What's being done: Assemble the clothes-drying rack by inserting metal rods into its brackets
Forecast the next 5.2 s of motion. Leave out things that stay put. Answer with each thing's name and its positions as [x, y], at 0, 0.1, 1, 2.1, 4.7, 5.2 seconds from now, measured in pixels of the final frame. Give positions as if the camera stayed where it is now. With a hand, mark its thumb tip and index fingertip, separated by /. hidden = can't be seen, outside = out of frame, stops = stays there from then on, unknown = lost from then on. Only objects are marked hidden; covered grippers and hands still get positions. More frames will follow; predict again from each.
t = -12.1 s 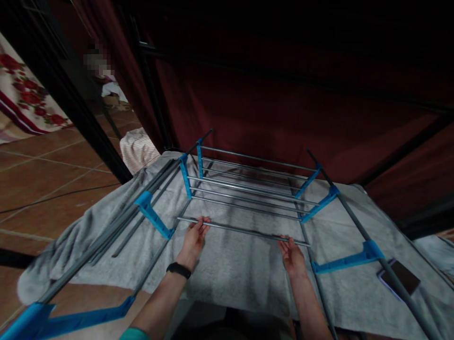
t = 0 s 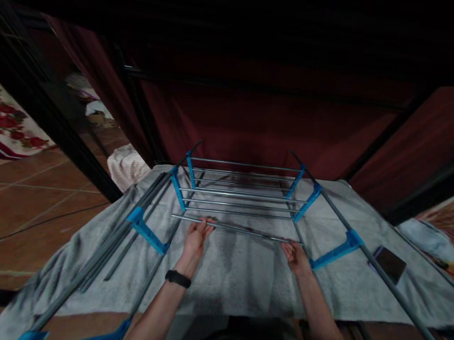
grey metal rod: [238, 229] [239, 229] [214, 199] [238, 228] [236, 231] [235, 231]
left hand: [208, 220]/[205, 220] [211, 218]/[207, 219] [235, 214]/[229, 209] [220, 234]/[236, 228] unknown
right hand: [289, 241]/[293, 242] [289, 243]/[293, 242] [260, 241]/[264, 236] [272, 232]/[275, 232] [286, 228]/[291, 235] [286, 230]/[290, 235]

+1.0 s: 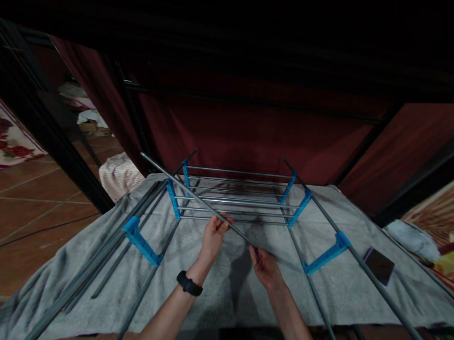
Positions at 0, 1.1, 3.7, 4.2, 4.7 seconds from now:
grey metal rod: [209, 207] [233, 235] [232, 239] [230, 239] [234, 240]
left hand: [230, 221]/[225, 217] [216, 242]/[232, 235] unknown
right hand: [256, 248]/[260, 243] [267, 238]/[270, 238] [281, 234]/[286, 241] stops

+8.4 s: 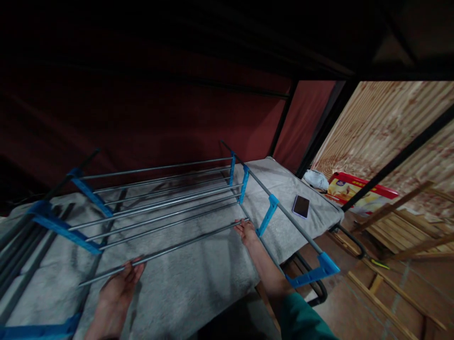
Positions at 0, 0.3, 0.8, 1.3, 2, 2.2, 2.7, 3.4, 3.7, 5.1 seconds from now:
grey metal rod: [184, 244] [186, 243] [186, 243] [182, 244] [169, 237] [155, 234] [131, 211] [183, 210] [179, 223] [184, 239]
right hand: [239, 217]/[244, 221] [238, 217]/[244, 222] [237, 217]/[243, 222] [238, 220]/[244, 223] [237, 228]/[240, 224] [230, 232]/[234, 228] [218, 242]/[218, 242] [216, 194]/[216, 187] [217, 196]/[219, 191] [229, 213]/[236, 215]

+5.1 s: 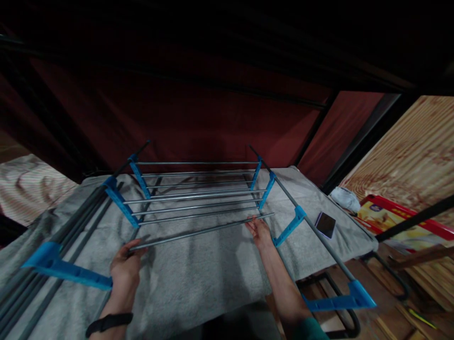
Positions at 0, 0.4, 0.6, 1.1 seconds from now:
left hand: [144, 247]/[138, 242] [142, 250]/[134, 248] [145, 250]/[137, 253] [140, 245]/[141, 248]
right hand: [249, 215]/[255, 218] [251, 222]/[256, 225] [252, 227]/[256, 228] [249, 225]/[255, 231]

